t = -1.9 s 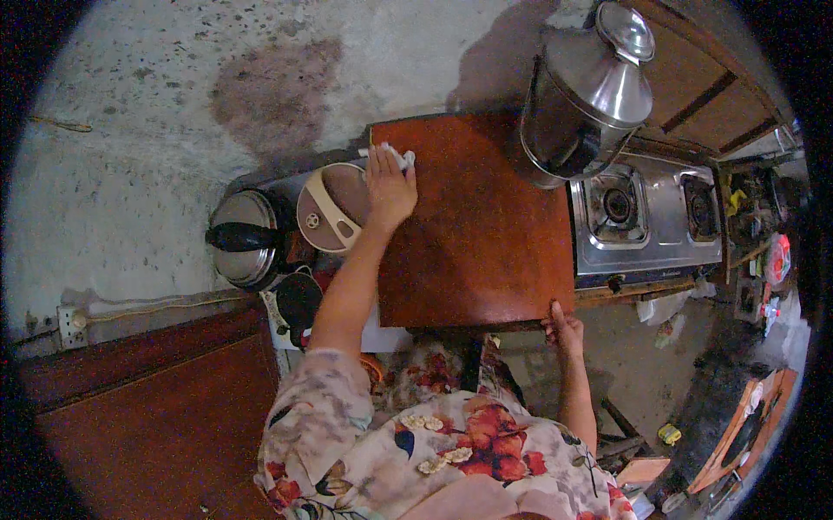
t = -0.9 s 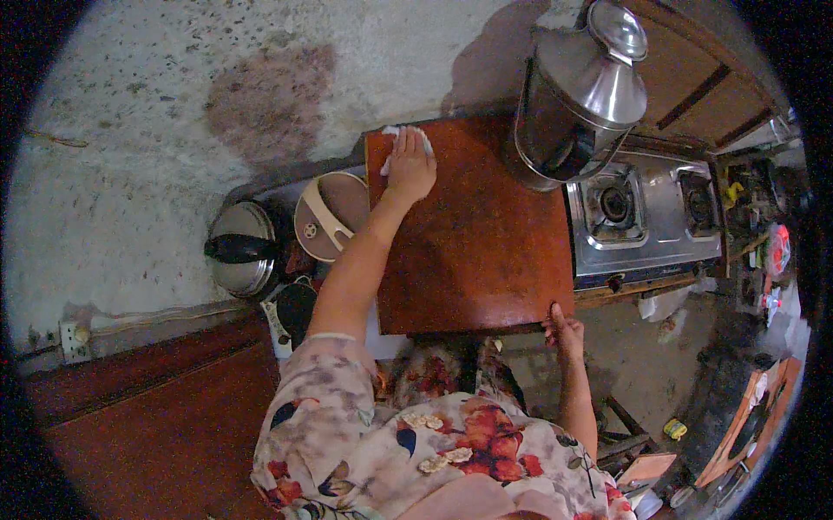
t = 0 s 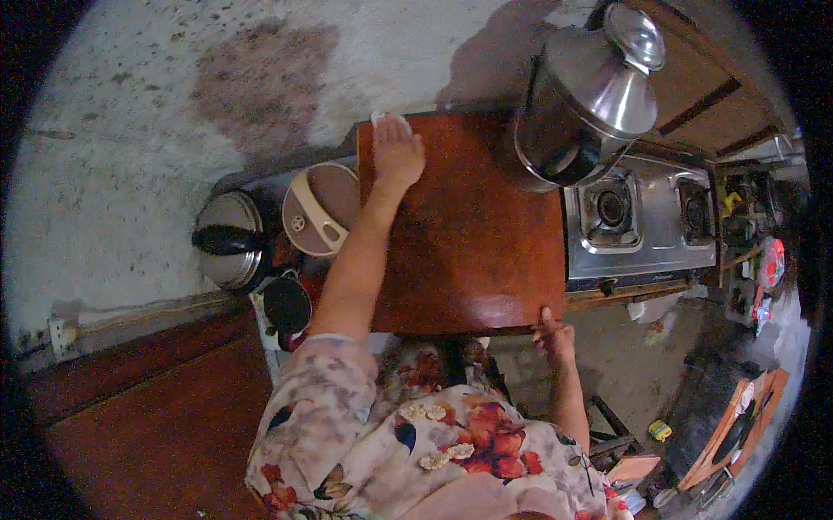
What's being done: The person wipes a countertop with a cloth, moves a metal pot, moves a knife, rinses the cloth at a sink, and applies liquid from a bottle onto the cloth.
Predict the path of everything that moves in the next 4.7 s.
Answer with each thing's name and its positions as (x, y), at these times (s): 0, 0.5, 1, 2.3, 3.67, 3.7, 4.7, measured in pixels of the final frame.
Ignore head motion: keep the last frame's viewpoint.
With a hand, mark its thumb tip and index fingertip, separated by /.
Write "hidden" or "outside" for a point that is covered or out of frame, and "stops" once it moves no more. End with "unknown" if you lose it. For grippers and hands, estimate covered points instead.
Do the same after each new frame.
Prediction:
white wiping cloth: (389, 125) (421, 125) (399, 149) (470, 116) (400, 172) (404, 194) (392, 301)
left hand: (419, 138)/(404, 120) (448, 152)/(434, 131) (418, 160)/(393, 138) (481, 155)/(486, 138) (437, 201)/(423, 169) (440, 229)/(425, 193) (419, 334)/(396, 296)

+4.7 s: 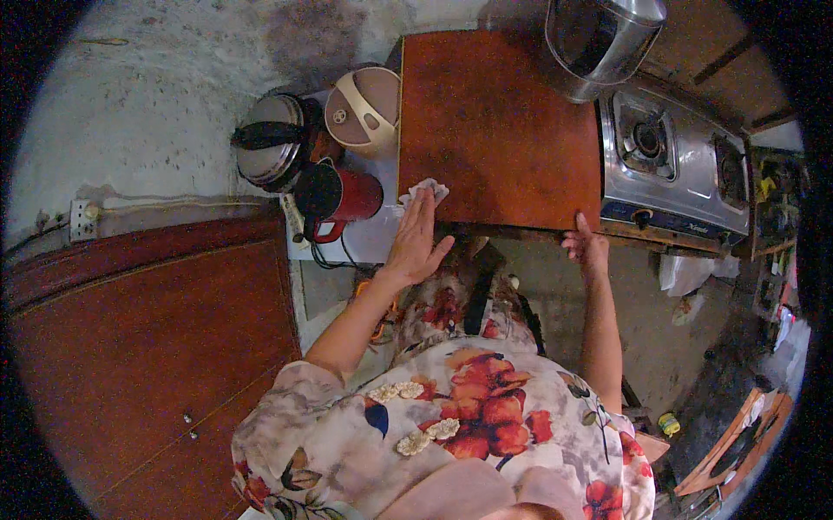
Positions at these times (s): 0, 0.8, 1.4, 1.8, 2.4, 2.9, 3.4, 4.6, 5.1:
white wiping cloth: (426, 192) (423, 190) (458, 69) (494, 101) (525, 99) (526, 167) (500, 155) stops
left hand: (451, 231)/(430, 187) (443, 233)/(425, 191) (487, 97)/(475, 63) (516, 148)/(509, 107) (546, 139)/(543, 104) (514, 160)/(525, 152) (479, 141)/(498, 135) (504, 178)/(509, 159) (489, 169)/(497, 152)
right hand: (580, 215)/(571, 234) (580, 212)/(572, 229) (581, 220)/(571, 242) (580, 220)/(570, 241) (580, 219)/(570, 238) (576, 210)/(565, 228) (575, 209)/(565, 227) (628, 41)/(614, 52) (655, 54)/(649, 48)

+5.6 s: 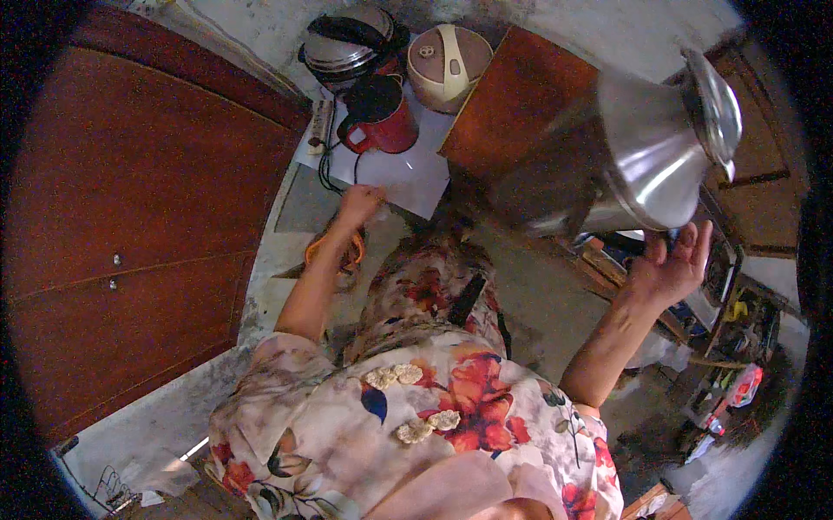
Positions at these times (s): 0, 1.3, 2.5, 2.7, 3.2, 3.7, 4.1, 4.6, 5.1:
white wiping cloth: hidden (544, 168) (628, 208) (621, 220) (601, 252) (579, 283) (595, 201) (584, 208) (483, 260)
tall stainless steel thermos pot: (622, 156) (681, 251) (718, 312) (711, 315) (708, 322) (712, 324) (703, 320) (704, 308) (637, 225)
left hand: (382, 188)/(375, 195) (539, 159)/(552, 158) (653, 211)/(662, 235) (655, 222)/(664, 246) (635, 265)/(639, 287) (619, 246)/(619, 281) (593, 169)/(606, 207) (585, 212)/(581, 232) (488, 253)/(492, 263)
right hand: (703, 245)/(696, 226) (729, 341)/(729, 321) (740, 427)/(731, 419) (732, 428)/(721, 420) (723, 430)/(713, 417) (723, 429)/(709, 413) (718, 425)/(710, 408) (720, 413)/(709, 397) (685, 321)/(669, 325)

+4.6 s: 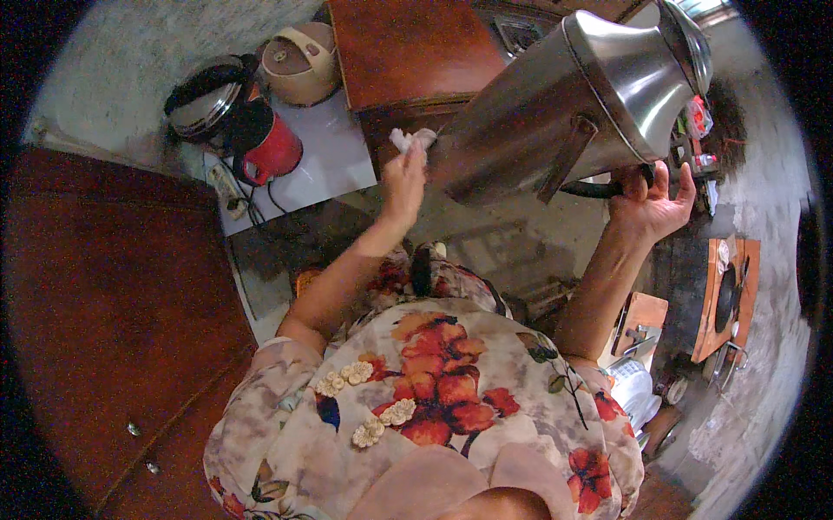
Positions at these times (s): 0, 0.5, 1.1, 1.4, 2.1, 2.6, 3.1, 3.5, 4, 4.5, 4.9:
white wiping cloth: (413, 140) (382, 254) (367, 311) (333, 329) (347, 342) (360, 322) (372, 306) (541, 221) (662, 212) (705, 252) (719, 271)
tall stainless steel thermos pot: (573, 110) (433, 118) (334, 261) (307, 230) (306, 217) (288, 216) (294, 214) (294, 214) hidden hidden hidden
left hand: (414, 143)/(429, 159) (379, 245)/(391, 248) (354, 294)/(364, 291) (327, 330)/(334, 327) (349, 347)/(337, 352) (383, 254)/(380, 238) (382, 319)/(370, 317) (532, 253)/(522, 247) (666, 206)/(662, 199) (712, 251)/(707, 246) (722, 278)/(717, 273)
right hand: (688, 168)/(662, 166) (568, 137)/(557, 154) (424, 237)/(408, 257) (382, 216)/(375, 246) (372, 186)/(377, 214) (359, 191)/(364, 189) (479, 199)/(459, 211) (570, 270)/(565, 275) (634, 276)/(629, 280) (671, 275)/(667, 276) (684, 295)/(683, 297)

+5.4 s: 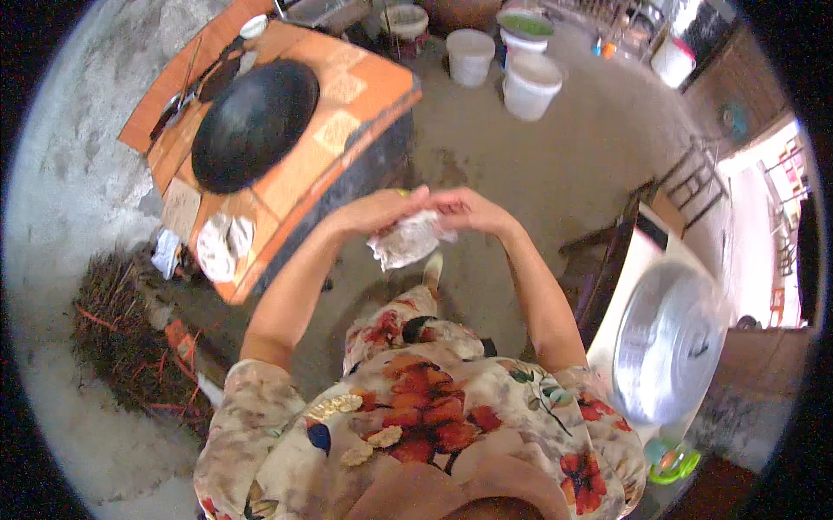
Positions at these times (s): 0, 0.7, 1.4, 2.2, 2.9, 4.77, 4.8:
white wiping cloth: (410, 239) (475, 27) outside (314, 18) stops
left hand: (421, 196)/(402, 233) (450, 26)/(448, 27) outside (304, 22)/(305, 17) (302, 19)/(304, 14) (284, 21)/(293, 22) (285, 21)/(293, 23)
right hand: (437, 230)/(420, 216) (496, 18)/(498, 25) outside (288, 15)/(288, 18) (324, 8)/(324, 10) (328, 7)/(328, 6) (330, 7)/(331, 5)

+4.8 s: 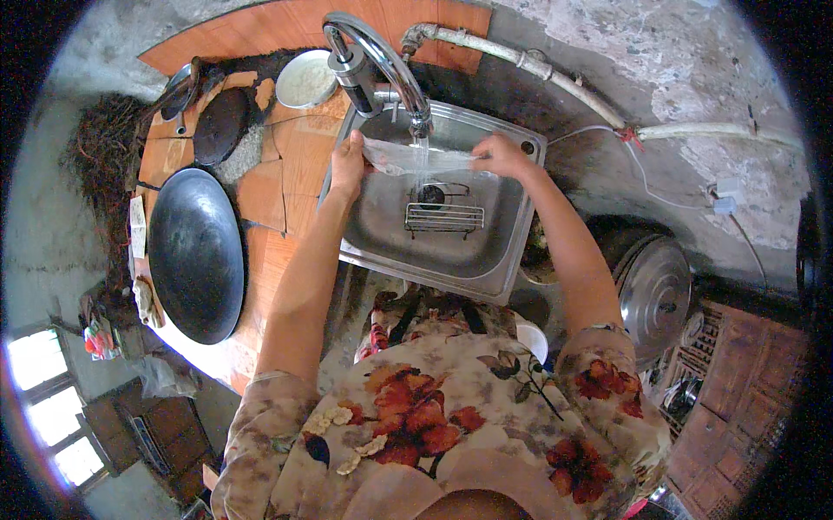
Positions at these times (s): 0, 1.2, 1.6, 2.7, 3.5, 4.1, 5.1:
white wiping cloth: (416, 159) (414, 159) (433, 167) (426, 160) (418, 163) (425, 160) (454, 142)
left hand: (356, 132)/(371, 143) (408, 140)/(423, 144) (408, 157)/(412, 153) (423, 148)/(430, 148) (413, 145)/(427, 145) (418, 140)/(431, 142) (455, 156)/(447, 151)
right hand: (473, 169)/(484, 161) (416, 140)/(407, 146) (445, 149)/(447, 151) (441, 143)/(433, 139) (401, 149)/(411, 145) (426, 118)/(411, 127) (462, 129)/(451, 132)

